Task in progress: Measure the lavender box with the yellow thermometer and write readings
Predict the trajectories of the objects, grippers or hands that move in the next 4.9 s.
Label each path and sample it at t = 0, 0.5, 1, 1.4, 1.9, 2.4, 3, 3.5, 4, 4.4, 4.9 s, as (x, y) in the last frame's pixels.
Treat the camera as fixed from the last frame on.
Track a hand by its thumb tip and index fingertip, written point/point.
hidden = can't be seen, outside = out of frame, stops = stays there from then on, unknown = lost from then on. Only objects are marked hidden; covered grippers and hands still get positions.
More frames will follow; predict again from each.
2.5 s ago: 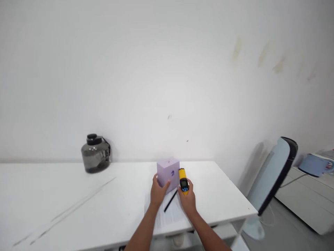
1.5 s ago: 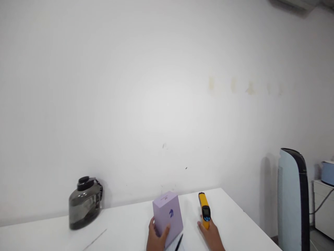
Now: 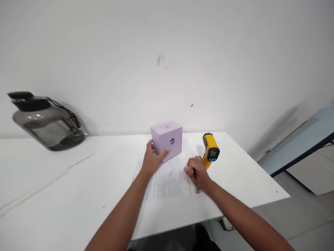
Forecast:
lavender box: (167, 141) (168, 142) (169, 143) (170, 144) (170, 145) (170, 144) (169, 143) (168, 143) (169, 146) stops
yellow infrared thermometer: (211, 149) (211, 149) (211, 149) (211, 149) (211, 149) (211, 149) (211, 149) (211, 149) (193, 154) (186, 159) (191, 154)
black pen: (196, 178) (198, 177) (198, 177) (200, 179) (201, 179) (201, 177) (182, 180) (172, 176) stops
right hand: (185, 166)/(187, 173) (181, 174)/(186, 185) (181, 174)/(189, 186) (183, 174)/(191, 183) (183, 174)/(192, 182) (183, 173)/(193, 181) (183, 170)/(178, 163) (204, 160)/(228, 155) (187, 166)/(188, 162) (182, 172)/(184, 170) (186, 165)/(189, 155)

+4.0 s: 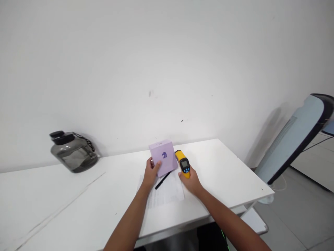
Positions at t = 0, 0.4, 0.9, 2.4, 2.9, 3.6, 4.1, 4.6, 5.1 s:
yellow infrared thermometer: (183, 163) (178, 168) (182, 163) (187, 159) (189, 166) stops
black pen: (163, 180) (163, 180) (163, 180) (163, 180) (164, 191) (189, 224) (191, 199) (190, 195) (191, 194)
left hand: (160, 160)/(155, 157) (165, 165)/(156, 158) (165, 164)/(154, 158) (167, 166)/(155, 158) (165, 173)/(150, 167) (166, 198)/(155, 184) (173, 212)/(176, 198) (172, 209)/(175, 196) (173, 208)/(174, 196)
right hand: (179, 173)/(181, 170) (175, 179)/(178, 177) (178, 173)/(182, 164) (188, 167)/(191, 160) (176, 176)/(168, 175) (181, 189)/(186, 196) (179, 184)/(182, 192) (179, 186)/(184, 196) (180, 186)/(184, 195)

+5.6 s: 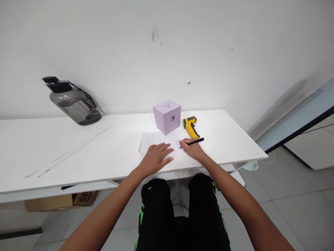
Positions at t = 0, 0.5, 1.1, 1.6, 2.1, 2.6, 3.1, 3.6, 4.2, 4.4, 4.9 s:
yellow infrared thermometer: (190, 126) (190, 126) (190, 126) (187, 122) (175, 119) (178, 119) (178, 119) (185, 118) stops
black pen: (192, 143) (193, 143) (170, 145) (165, 142) stops
left hand: (172, 158)/(174, 150) (171, 158)/(174, 150) (170, 126)/(153, 116) (165, 122)/(156, 120) stops
right hand: (180, 141)/(183, 149) (180, 142)/(183, 149) (180, 138)/(173, 133) (184, 128)/(191, 117) (173, 128)/(177, 116) (173, 126)/(178, 116) (173, 127)/(180, 115) (179, 123)/(186, 114) stops

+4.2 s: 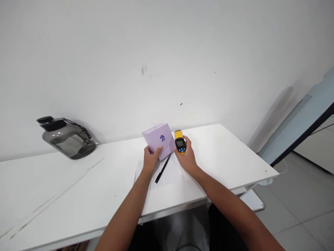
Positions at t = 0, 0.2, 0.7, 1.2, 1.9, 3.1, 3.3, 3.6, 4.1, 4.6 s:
yellow infrared thermometer: (180, 142) (180, 143) (179, 143) (180, 143) (184, 143) (186, 150) stops
black pen: (163, 169) (163, 169) (163, 169) (163, 169) (163, 169) (195, 167) (187, 170) stops
left hand: (161, 146)/(154, 145) (160, 146)/(154, 145) (161, 146)/(154, 145) (161, 147)/(154, 145) (161, 147)/(153, 145) (162, 146)/(152, 145) (164, 147)/(153, 145) (168, 152)/(154, 146) stops
right hand: (175, 148)/(183, 136) (175, 149)/(182, 136) (175, 149)/(182, 136) (175, 148)/(182, 136) (181, 150)/(185, 141) (182, 162)/(187, 169) (177, 162)/(176, 174) (178, 165)/(183, 175) stops

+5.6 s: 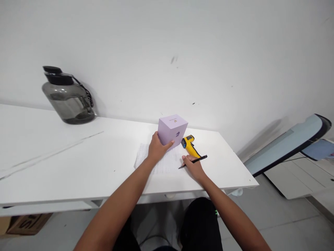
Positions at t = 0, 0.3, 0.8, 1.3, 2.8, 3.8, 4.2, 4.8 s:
lavender box: (172, 131) (171, 130) (167, 129) (163, 131) (165, 130) stops
yellow infrared thermometer: (190, 146) (190, 146) (190, 146) (194, 140) (185, 145) (183, 146) (192, 141) (192, 143)
black pen: (194, 162) (194, 162) (180, 158) (168, 156) stops
left hand: (173, 141)/(160, 132) (172, 140)/(158, 130) (168, 138)/(155, 130) (164, 134)/(154, 130) (165, 136)/(152, 129) (168, 139)/(155, 129) (166, 135)/(153, 128) (169, 137)/(155, 128)
right hand: (183, 156)/(184, 166) (182, 156)/(184, 167) (173, 153)/(173, 155) (184, 142)/(182, 139) (196, 143)/(187, 134) (194, 144)/(184, 135) (200, 141)/(194, 132) (200, 138)/(195, 132)

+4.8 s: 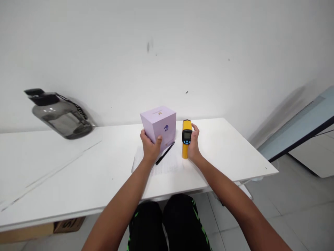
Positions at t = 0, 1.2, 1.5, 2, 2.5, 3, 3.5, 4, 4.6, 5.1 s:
lavender box: (159, 128) (159, 126) (158, 125) (161, 125) (159, 132) stops
yellow infrared thermometer: (187, 136) (179, 135) (177, 136) (187, 128) (183, 138) (191, 145) stops
black pen: (165, 153) (165, 153) (165, 153) (165, 153) (165, 153) (157, 164) (181, 178) (197, 166) (197, 162) (190, 165)
left hand: (161, 134)/(146, 126) (161, 135)/(146, 126) (160, 134)/(145, 125) (164, 136)/(145, 126) (163, 146)/(149, 137) (161, 152)/(145, 142) (161, 148)/(147, 139) stops
right hand: (195, 129)/(190, 123) (185, 131)/(184, 123) (183, 132)/(180, 123) (186, 128)/(192, 121) (178, 138)/(185, 133) (169, 159)/(164, 156) (177, 164)/(180, 165) (181, 158)/(178, 157) (181, 156)/(182, 166) (175, 164)/(180, 173)

